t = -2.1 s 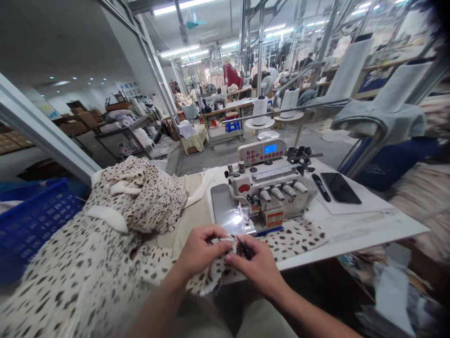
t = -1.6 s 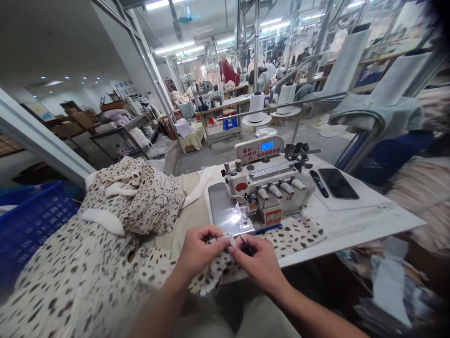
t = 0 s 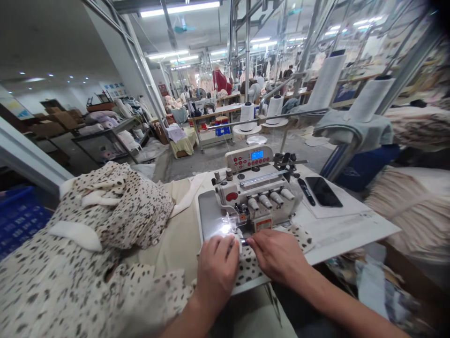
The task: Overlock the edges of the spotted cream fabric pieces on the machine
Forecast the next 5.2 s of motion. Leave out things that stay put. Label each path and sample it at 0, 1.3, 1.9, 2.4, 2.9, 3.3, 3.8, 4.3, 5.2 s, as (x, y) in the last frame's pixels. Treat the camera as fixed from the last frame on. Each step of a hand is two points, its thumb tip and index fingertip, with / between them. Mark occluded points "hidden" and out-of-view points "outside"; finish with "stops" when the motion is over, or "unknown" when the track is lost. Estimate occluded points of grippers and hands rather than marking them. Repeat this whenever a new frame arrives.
spotted cream fabric strip: (248, 266) (249, 261) (239, 266) (219, 265) (259, 243) (247, 271) (241, 264) (229, 279) (226, 272)
black thread snips: hidden hidden (265, 262) (273, 261) (281, 259) (288, 257) (316, 290) (295, 285) (262, 277)
left hand: (235, 251)/(240, 242) (239, 259)/(236, 240) (218, 227)/(221, 221) (212, 256)/(205, 247) (262, 278)/(266, 272) (234, 264)/(225, 246) (195, 223)/(193, 215) (208, 213)/(203, 208) (196, 203)/(198, 203)
right hand: (251, 238)/(256, 249) (258, 237)/(262, 249) (252, 261)/(260, 268) (235, 261)/(226, 261) unknown

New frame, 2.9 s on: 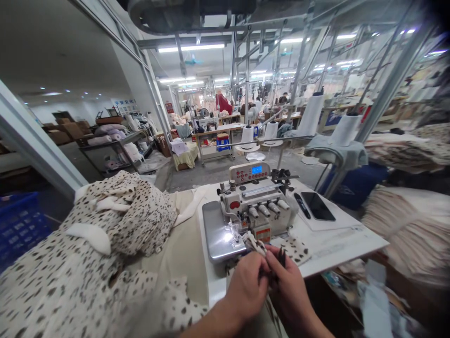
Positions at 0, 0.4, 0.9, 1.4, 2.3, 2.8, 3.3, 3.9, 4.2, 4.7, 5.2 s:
spotted cream fabric strip: (260, 250) (250, 273) (244, 266) (233, 280) (230, 275) (238, 292) (232, 287) (244, 289) (245, 292) stops
black thread snips: (280, 263) (286, 262) (312, 295) (294, 289) (263, 280) (259, 268) (253, 281) (251, 262) (253, 262) stops
left hand: (263, 283)/(266, 276) (238, 263)/(230, 249) (204, 227)/(200, 220) (215, 218)/(209, 215) (203, 211)/(204, 211) (228, 267)/(242, 266) (226, 260)/(229, 249) (235, 259)/(242, 247) (235, 258)/(241, 245) (238, 264)/(245, 254) (240, 264)/(246, 253)

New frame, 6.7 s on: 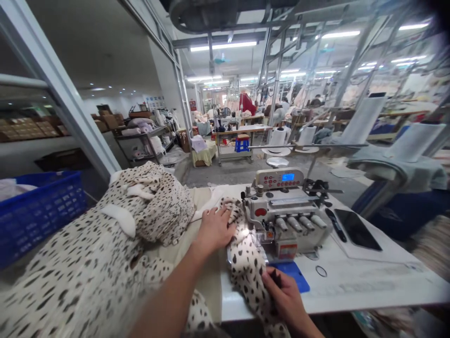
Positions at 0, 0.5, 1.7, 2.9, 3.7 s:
spotted cream fabric strip: (247, 263) (249, 259) (244, 255) (254, 276) (247, 256)
black thread snips: (276, 278) (274, 279) (274, 281) (267, 280) (271, 279)
left hand: (232, 222)/(233, 212) (239, 240)/(239, 228) unknown
right hand: (264, 273)/(258, 280) (262, 275)/(257, 281) (261, 276)/(258, 282) (254, 273)/(255, 289) (258, 274)/(254, 283)

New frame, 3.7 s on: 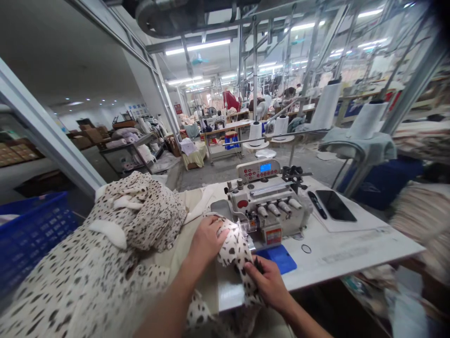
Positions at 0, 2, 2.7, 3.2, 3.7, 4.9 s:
spotted cream fabric strip: (236, 249) (264, 266) (272, 302) (261, 301) (247, 314) (242, 312)
black thread snips: (259, 266) (281, 260) (318, 289) (339, 309) hidden hidden
left hand: (225, 229)/(226, 225) (262, 275)/(270, 258) (254, 283)/(255, 271) (227, 282)/(228, 266) (220, 284)/(223, 268) (181, 277)/(189, 288)
right hand: (246, 263)/(245, 272) (268, 253)/(262, 259) (292, 277)/(288, 275) (308, 294)/(305, 287) unknown

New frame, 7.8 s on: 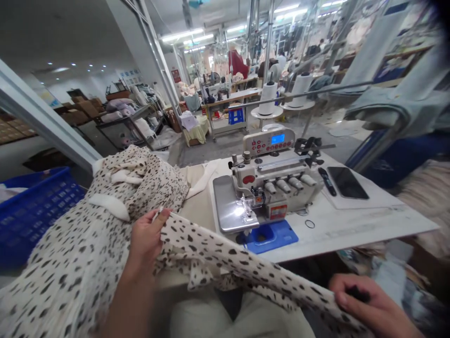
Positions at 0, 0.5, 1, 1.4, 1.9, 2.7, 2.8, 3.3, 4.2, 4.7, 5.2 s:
spotted cream fabric strip: (243, 263) (230, 267) (221, 261) (241, 263) (241, 252) (256, 260) (256, 259) (258, 263) (263, 269) (263, 263) (262, 260)
black thread snips: (357, 295) (318, 279) (283, 265) (259, 255) (252, 243) (267, 236) (268, 235) (270, 234) stops
left hand: (171, 210)/(170, 211) (163, 199)/(163, 205) (205, 209)/(209, 212) (246, 233)/(243, 220) (235, 214)/(237, 215) (245, 232)/(254, 216) (245, 231)/(253, 216) (247, 234)/(254, 221) (254, 241)/(259, 229) stops

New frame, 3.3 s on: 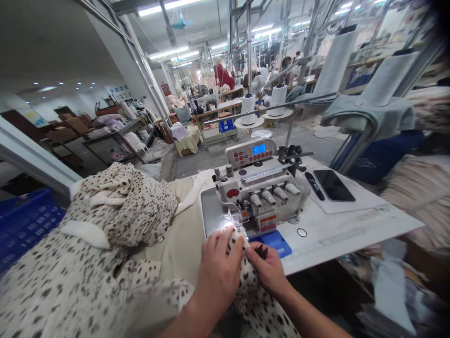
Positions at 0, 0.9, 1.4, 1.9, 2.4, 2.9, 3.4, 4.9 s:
spotted cream fabric strip: (250, 286) (254, 294) (254, 287) (253, 283) (252, 277) (229, 229) (225, 225) (218, 211)
left hand: (236, 254)/(243, 237) (243, 261)/(248, 247) (244, 261)/(249, 245) (244, 262)/(249, 247) (244, 262)/(250, 247) (243, 261)/(249, 246) (242, 260)/(248, 246) (239, 258)/(248, 242)

